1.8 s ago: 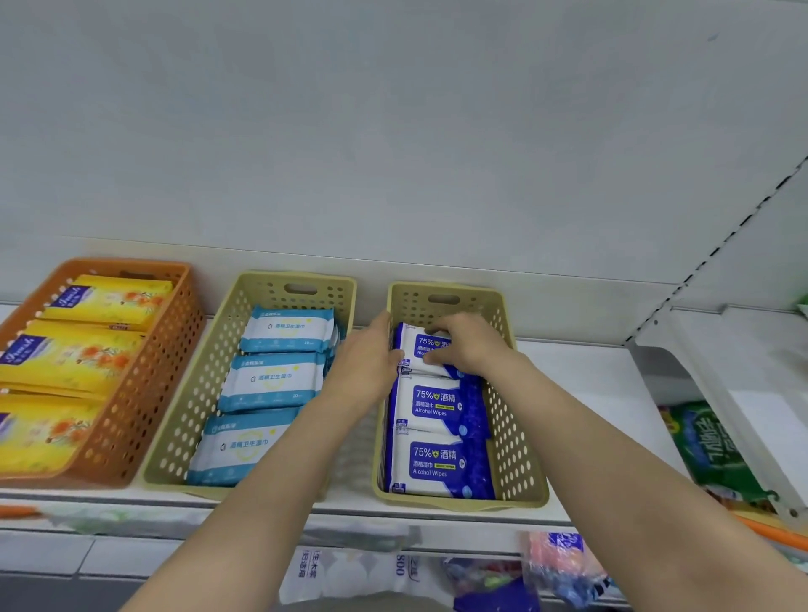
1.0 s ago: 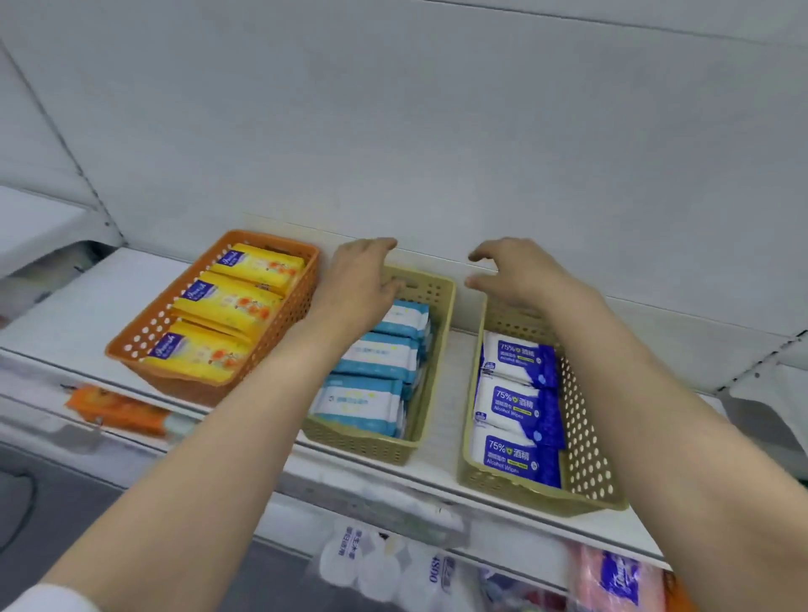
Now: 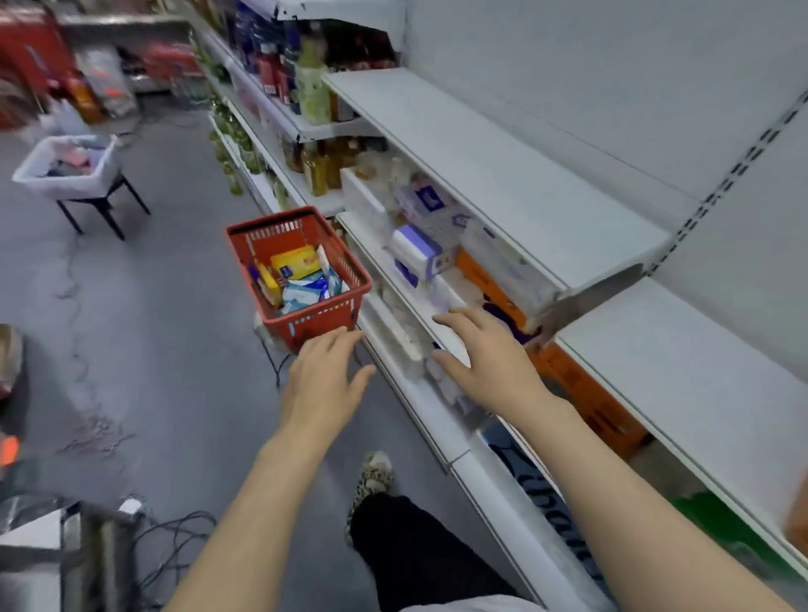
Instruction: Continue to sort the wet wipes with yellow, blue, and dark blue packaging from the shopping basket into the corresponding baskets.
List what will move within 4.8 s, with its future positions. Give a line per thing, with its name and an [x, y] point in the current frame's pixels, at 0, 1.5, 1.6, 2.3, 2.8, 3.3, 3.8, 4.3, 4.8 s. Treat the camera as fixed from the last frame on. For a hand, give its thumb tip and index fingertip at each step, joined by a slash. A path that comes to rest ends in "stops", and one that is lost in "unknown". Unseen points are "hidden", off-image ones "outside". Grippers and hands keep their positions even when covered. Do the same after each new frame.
yellow wet wipes pack: [268, 285] [272, 257] [273, 264] [279, 268] [293, 224] [316, 214] [417, 359] [798, 484] outside
light blue wet wipes pack: hidden [293, 323] [301, 312] [319, 299] [315, 256] [362, 277] [501, 485] outside outside
left hand: [369, 368]/[359, 331] [270, 270]/[278, 269] [267, 275]/[276, 275] [278, 274]/[276, 273] [301, 237]/[301, 247] [332, 226]/[342, 255] [466, 355]/[472, 370] outside outside
right hand: [435, 350]/[437, 316] [294, 304]/[304, 311] [304, 291]/[310, 298] [314, 279]/[318, 284] [315, 232]/[316, 245] [338, 252]/[356, 264] [463, 452]/[485, 470] outside outside

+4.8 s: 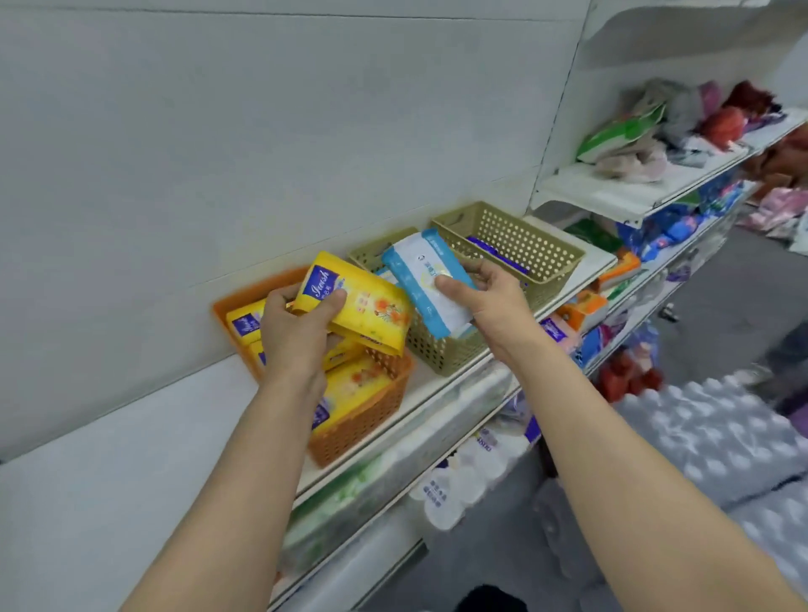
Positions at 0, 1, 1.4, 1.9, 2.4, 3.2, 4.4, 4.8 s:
yellow wet wipes pack: [355, 303] [335, 274] [326, 283] [341, 378] [336, 387] [345, 379] stops
light blue wet wipes pack: [433, 283] [391, 276] [403, 270] stops
left hand: [342, 289]/[313, 285] [315, 280]/[279, 294] [280, 294]/[255, 301] [282, 350]/[270, 342] [296, 375]/[270, 346] [199, 404]/[139, 381] unknown
right hand: [436, 283]/[451, 269] [386, 260]/[382, 246] [327, 281]/[309, 267] [332, 369]/[315, 358] [323, 370]/[300, 329] [267, 350]/[244, 326] unknown

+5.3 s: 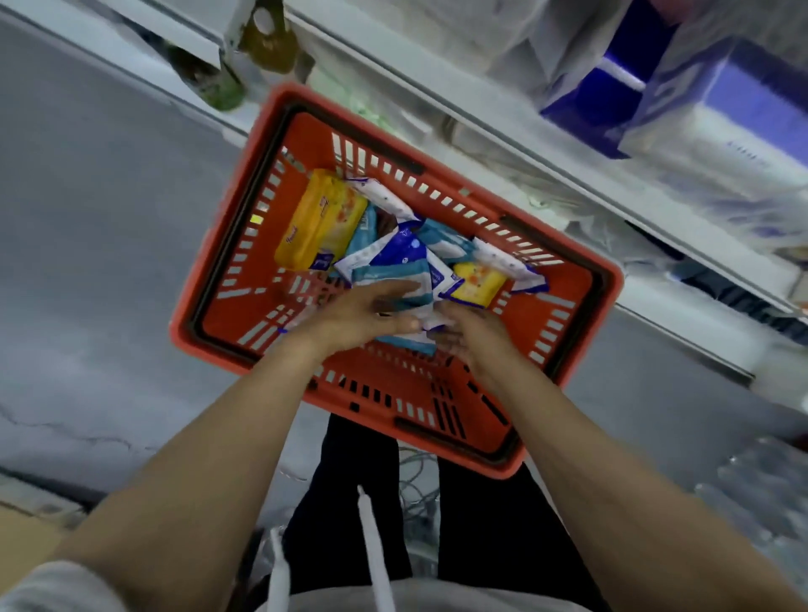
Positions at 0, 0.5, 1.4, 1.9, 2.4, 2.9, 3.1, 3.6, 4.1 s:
dark blue alcohol wipes pack: [396, 312] [320, 270] [522, 317] outside outside outside outside outside outside
light blue wet wipes pack: [394, 280] [380, 289] [680, 353] outside outside outside outside outside outside
left hand: [425, 322]/[422, 288] [310, 264]/[305, 265] [521, 339]/[520, 322] outside outside outside outside outside outside
right hand: [439, 304]/[430, 307] [386, 293]/[396, 259] [696, 352]/[693, 346] outside outside outside outside outside outside

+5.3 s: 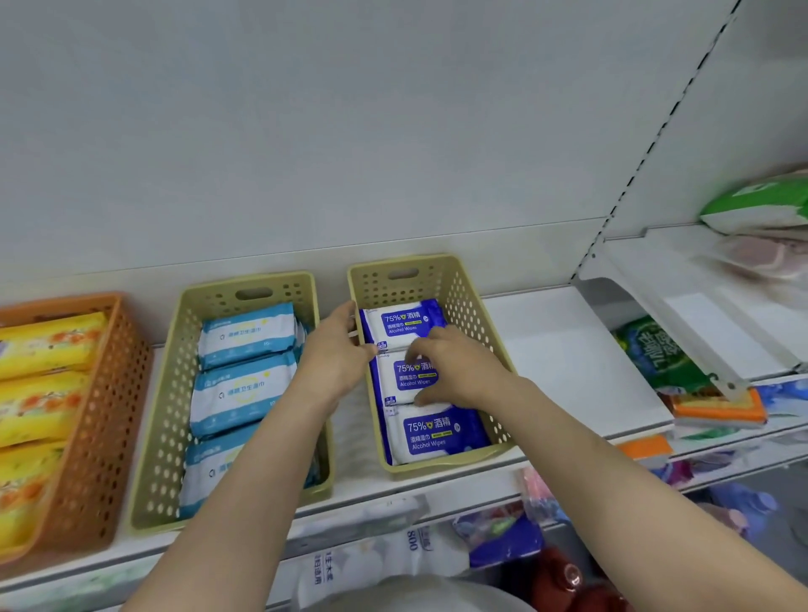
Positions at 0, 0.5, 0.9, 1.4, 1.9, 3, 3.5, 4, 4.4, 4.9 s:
left hand: [376, 342]/[365, 301] [372, 333]/[356, 298] outside unknown
right hand: [413, 402]/[406, 357] [411, 393]/[405, 345] [147, 377]/[166, 322] outside unknown

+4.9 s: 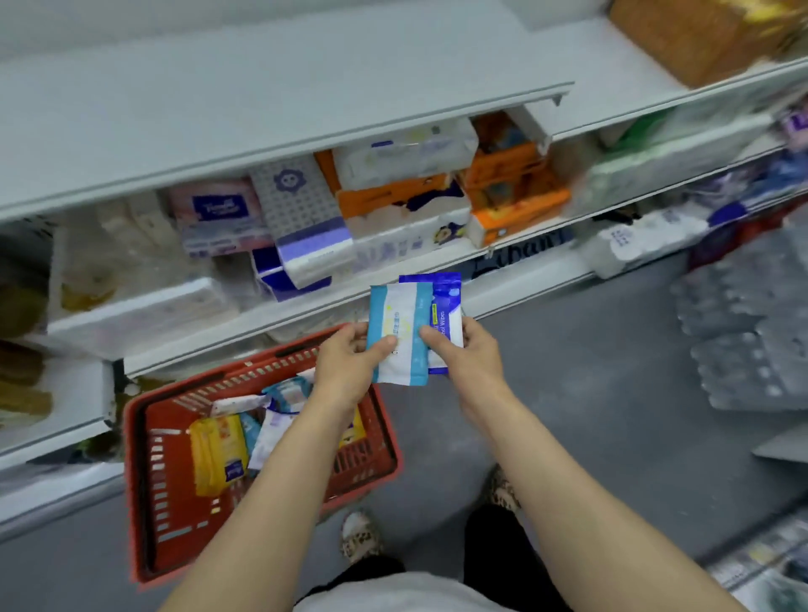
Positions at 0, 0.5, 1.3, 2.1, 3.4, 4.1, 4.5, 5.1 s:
dark blue alcohol wipes pack: [442, 322] [781, 199] outside outside outside outside outside outside
light blue wet wipes pack: [399, 333] [663, 194] outside outside outside outside outside outside
left hand: [394, 338]/[385, 328] [666, 183]/[656, 193] outside outside outside outside outside outside
right hand: [423, 332]/[430, 324] [769, 211]/[766, 203] outside outside outside outside outside outside

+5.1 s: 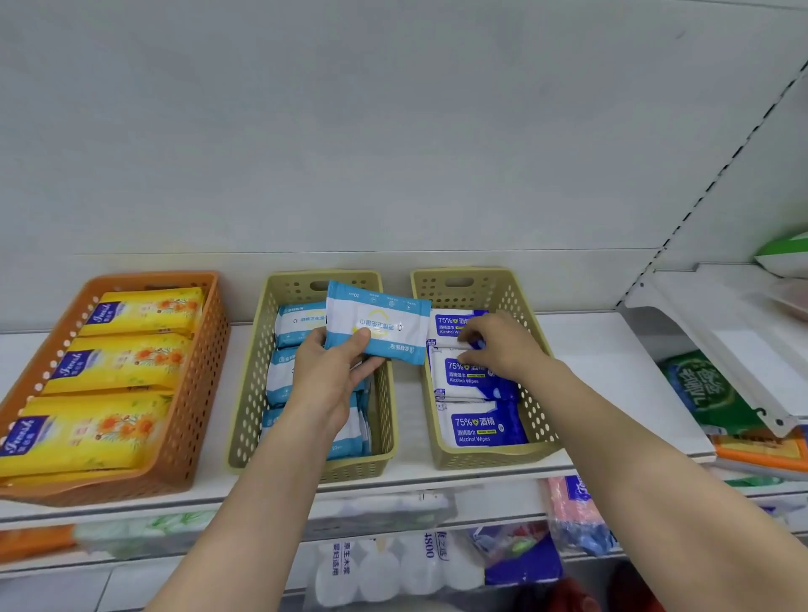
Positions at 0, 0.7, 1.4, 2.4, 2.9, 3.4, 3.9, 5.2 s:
light blue wet wipes pack: [376, 323] [307, 336] [300, 433] [304, 439] [304, 439] hidden hidden hidden
left hand: [367, 330]/[353, 320] [297, 318]/[291, 312] [250, 368]/[258, 343] [181, 379]/[171, 346] outside outside outside outside
right hand: [458, 354]/[462, 339] [328, 313]/[344, 254] [307, 425]/[308, 395] [282, 391]/[286, 356] outside outside outside outside

